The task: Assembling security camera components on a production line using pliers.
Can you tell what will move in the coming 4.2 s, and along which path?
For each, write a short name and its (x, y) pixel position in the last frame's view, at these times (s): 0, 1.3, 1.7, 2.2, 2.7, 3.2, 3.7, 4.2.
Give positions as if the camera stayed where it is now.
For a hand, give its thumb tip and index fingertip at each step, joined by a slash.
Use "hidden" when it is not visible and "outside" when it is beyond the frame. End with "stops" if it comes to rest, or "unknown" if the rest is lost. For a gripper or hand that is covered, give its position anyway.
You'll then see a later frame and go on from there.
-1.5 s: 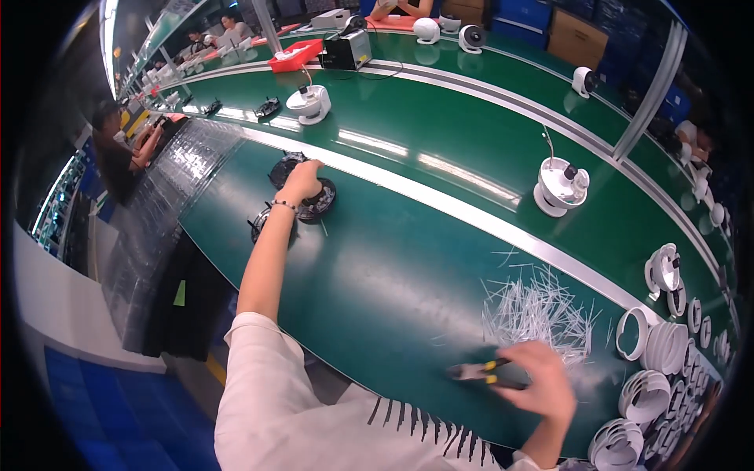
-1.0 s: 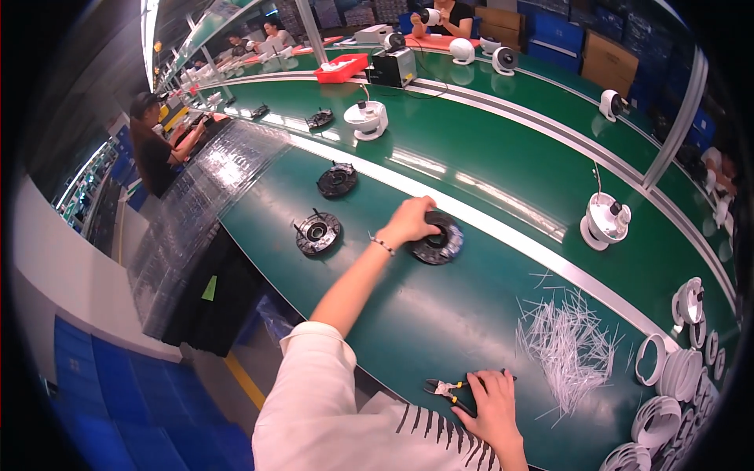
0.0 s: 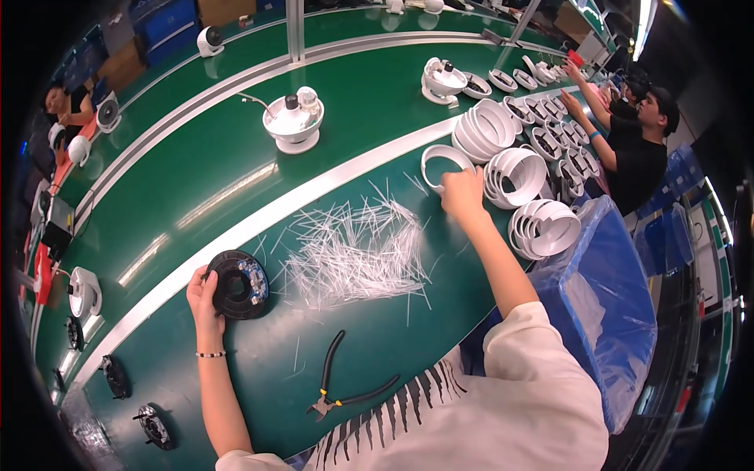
black disc with circuit board: (237, 285) (258, 285) (287, 294) (289, 296) (282, 301) (311, 256) (289, 157) (244, 159)
white plastic housing ring: (447, 168) (323, 277) (299, 290) (290, 298) (277, 300) (310, 255) (283, 159) (245, 158)
left hand: (213, 273)/(213, 266) (254, 283)/(258, 272) (275, 312)/(304, 277) (258, 285)/(300, 270) (240, 288)/(297, 272) (249, 262)/(284, 242) (227, 167)/(242, 162) (131, 280)/(132, 267)
right hand: (449, 195)/(448, 188) (326, 315)/(352, 234) (307, 342)/(334, 242) (299, 349)/(315, 253) (296, 352)/(300, 254) (298, 338)/(325, 251) (490, 242)/(500, 224) (569, 216)/(575, 207)

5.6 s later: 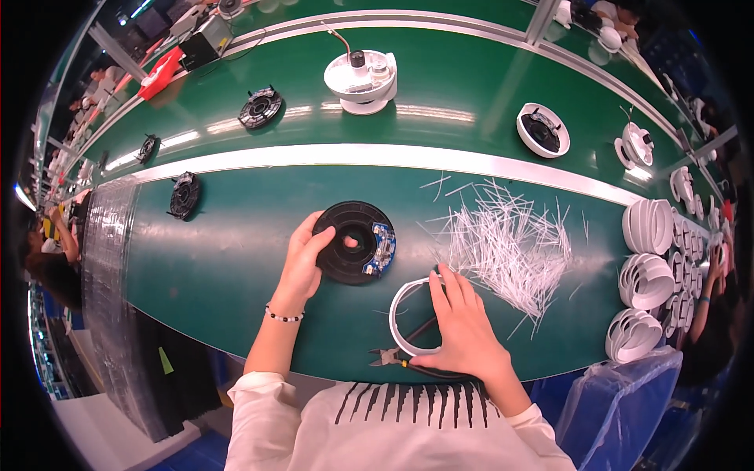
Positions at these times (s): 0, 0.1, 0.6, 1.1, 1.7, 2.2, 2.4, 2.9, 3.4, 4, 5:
black and yellow cutting pliers: (402, 357) (402, 357) (402, 357) (402, 357) (402, 357) (402, 357) (402, 357) (402, 357) (426, 346) (639, 85) (547, 83)
black disc with circuit board: (353, 243) (360, 239) (414, 279) (426, 284) (427, 279) (427, 274) (428, 262) (401, 127) (363, 103) (490, 118) (490, 118)
white plastic housing ring: (422, 318) (429, 307) (421, 282) (425, 284) (424, 282) (422, 275) (424, 263) (401, 126) (363, 104) (490, 119) (490, 119)
left hand: (335, 229)/(343, 214) (338, 231)/(345, 214) (375, 232)/(427, 243) (397, 241)/(438, 246) (403, 238)/(446, 241) (395, 237)/(444, 240) (409, 242)/(448, 226) (375, 109)/(393, 108) (330, 91)/(343, 91) (468, 79)/(475, 63) (528, 73)/(518, 69)
right hand: (418, 360)/(438, 274) (421, 349)/(454, 261) (406, 332)/(481, 234) (419, 340)/(493, 234) (424, 333)/(479, 234) (425, 326)/(469, 227) (413, 308)/(476, 225) (426, 380)/(423, 325) (461, 354)/(446, 320) (620, 100)/(611, 82) (568, 103)/(558, 81)

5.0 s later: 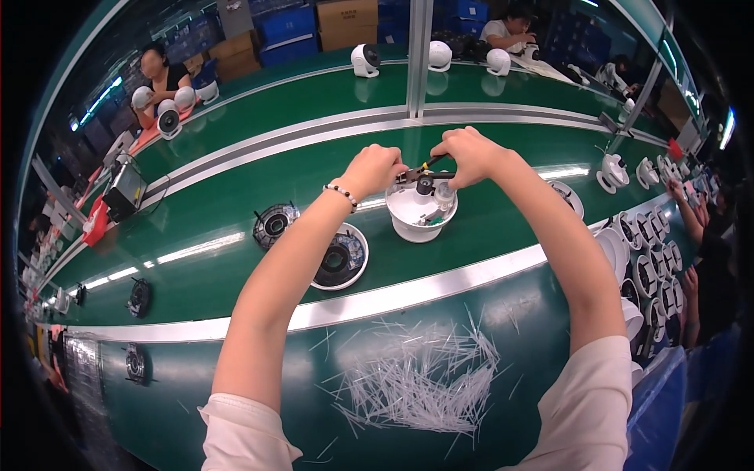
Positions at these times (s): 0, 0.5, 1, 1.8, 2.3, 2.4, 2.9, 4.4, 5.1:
black and yellow cutting pliers: (426, 172) (533, 100) (353, 459) (307, 461) stops
black disc with circuit board: (277, 225) (277, 225) (313, 222) (265, 301) (264, 307) (248, 315) (317, 358) (329, 385) (327, 383)
white plastic housing ring: (616, 390) (616, 390) (616, 390) (616, 390) (606, 381) (598, 373) (384, 453) (341, 382) (341, 384)
left hand: (403, 168)/(393, 168) (396, 240)/(377, 259) (314, 229)/(284, 197) (237, 285)/(258, 268) (234, 288)/(256, 272) (226, 297)/(249, 279) (282, 321)/(321, 314) (298, 333)/(351, 339) (295, 349)/(334, 326)
right hand: (457, 183)/(441, 161) (532, 132)/(530, 103) (401, 467)/(367, 433) (414, 447)/(421, 429) (627, 364)/(629, 355) (628, 354)/(630, 347) (406, 429)/(409, 417) (325, 432)/(373, 349) (317, 431)/(361, 362)

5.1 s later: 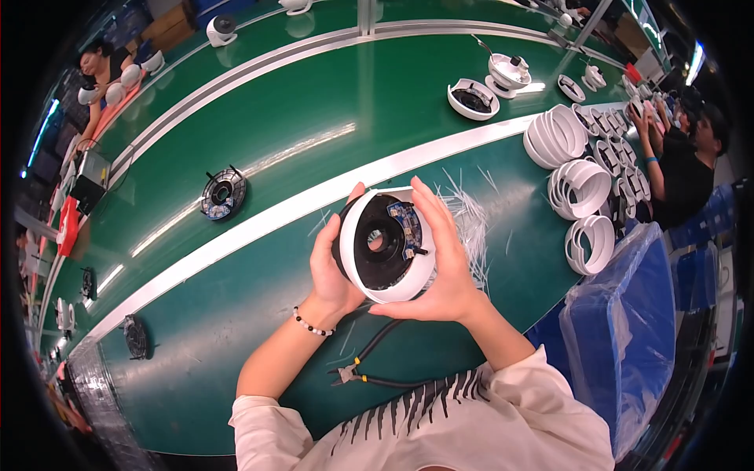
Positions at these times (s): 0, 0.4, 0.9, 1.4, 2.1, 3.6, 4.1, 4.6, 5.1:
black disc with circuit board: (377, 241) (366, 249) (401, 242) (400, 119) (399, 113) stops
white plastic housing ring: (388, 245) (363, 253) (413, 241) (383, 123) (398, 114) stops
black disc with circuit board: (224, 194) (224, 194) (224, 194) (224, 194) (269, 166) (297, 263) (302, 261) (297, 239) (313, 246)
white plastic housing ring: (594, 244) (594, 244) (594, 244) (587, 244) (518, 253) (405, 241) (438, 234) (403, 247) (401, 240)
left hand: (337, 213)/(367, 186) (295, 212)/(376, 202) (330, 213)/(366, 199) (306, 117)/(318, 115) (262, 154)/(257, 147) (317, 208)/(335, 194) (310, 211)/(328, 192) (344, 247)/(299, 185) (312, 221)/(346, 199)
right hand: (379, 302)/(421, 189) (376, 303)/(386, 194) (361, 292)/(412, 199) (602, 234)/(608, 218) (561, 232)/(570, 220) (408, 276)/(443, 185) (483, 266)/(462, 185) (437, 272)/(434, 197) (433, 266)/(439, 191)

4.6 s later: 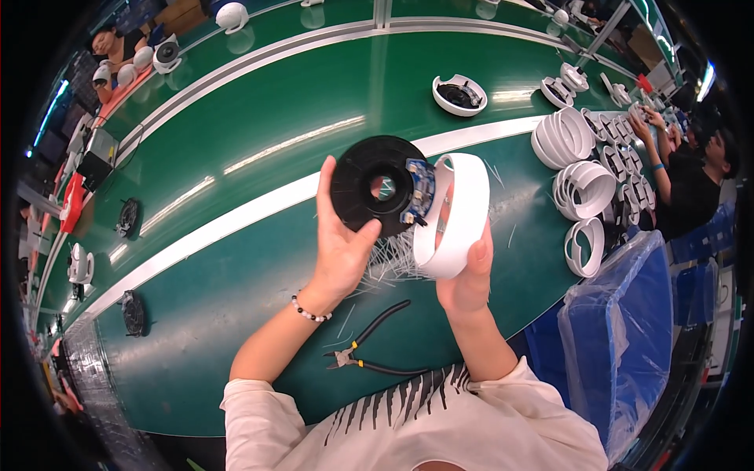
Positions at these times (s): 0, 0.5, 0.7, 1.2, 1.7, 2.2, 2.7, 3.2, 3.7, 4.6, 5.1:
black disc with circuit board: (382, 186) (391, 198) (390, 193) (379, 224) (371, 223) (364, 221) (365, 223) (353, 232) (354, 244) (383, 243) (348, 122)
white plastic housing ring: (452, 217) (452, 210) (448, 210) (391, 225) (375, 230) (384, 228) (367, 229) (351, 236) (351, 246) (383, 228) (349, 122)
left hand: (384, 221)/(339, 160) (353, 194)/(384, 177) (363, 204)/(375, 173) (326, 185)/(393, 184) (326, 192)/(378, 181) (320, 192)/(377, 177) (307, 187)/(380, 171) (271, 187)/(376, 183) (284, 187)/(375, 187) (333, 184)/(384, 205) (328, 121)/(318, 115)
right hand: (481, 242)/(468, 182) (480, 235)/(473, 176) (455, 244)/(479, 177) (363, 276)/(464, 179) (348, 294)/(431, 181) (369, 295)/(439, 165) (345, 288)/(418, 178) (353, 296)/(388, 174) (363, 299)/(374, 180) (389, 248)/(402, 208) (559, 245)/(581, 225)

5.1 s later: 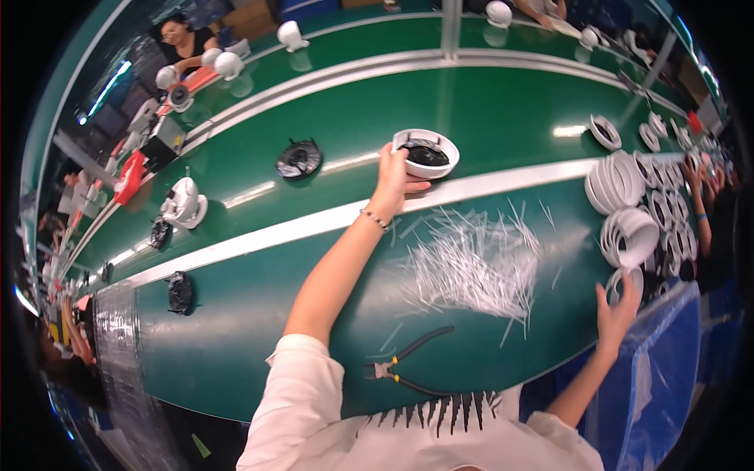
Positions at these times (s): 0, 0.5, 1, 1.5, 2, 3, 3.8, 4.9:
black and yellow cutting pliers: (396, 370) (396, 370) (396, 370) (396, 370) (396, 370) (396, 370) (396, 370) (375, 368)
black disc with circuit board: (424, 154) (497, 130) stops
white plastic housing ring: (425, 154) (497, 130) stops
black disc with circuit board: (299, 160) (299, 160) (363, 164) (349, 192) (366, 196) (398, 253) (365, 261) (330, 167)
white plastic housing ring: (624, 288) (620, 293) (457, 346) (390, 340) (390, 335) (414, 246) (378, 257) (332, 165)
left hand: (404, 150)/(394, 143) (327, 126)/(313, 116) (320, 160)/(313, 146) (344, 185)/(340, 168) (359, 189)/(355, 174) (369, 203)/(422, 211) (321, 226)/(393, 216) (340, 179)/(331, 169)
right hand: (602, 289)/(624, 272) (616, 304)/(619, 314) (414, 371)/(429, 371) (361, 388)/(371, 336) (387, 374)/(387, 295) (394, 292)/(464, 204) (371, 308)/(411, 208) (425, 378)/(389, 347)

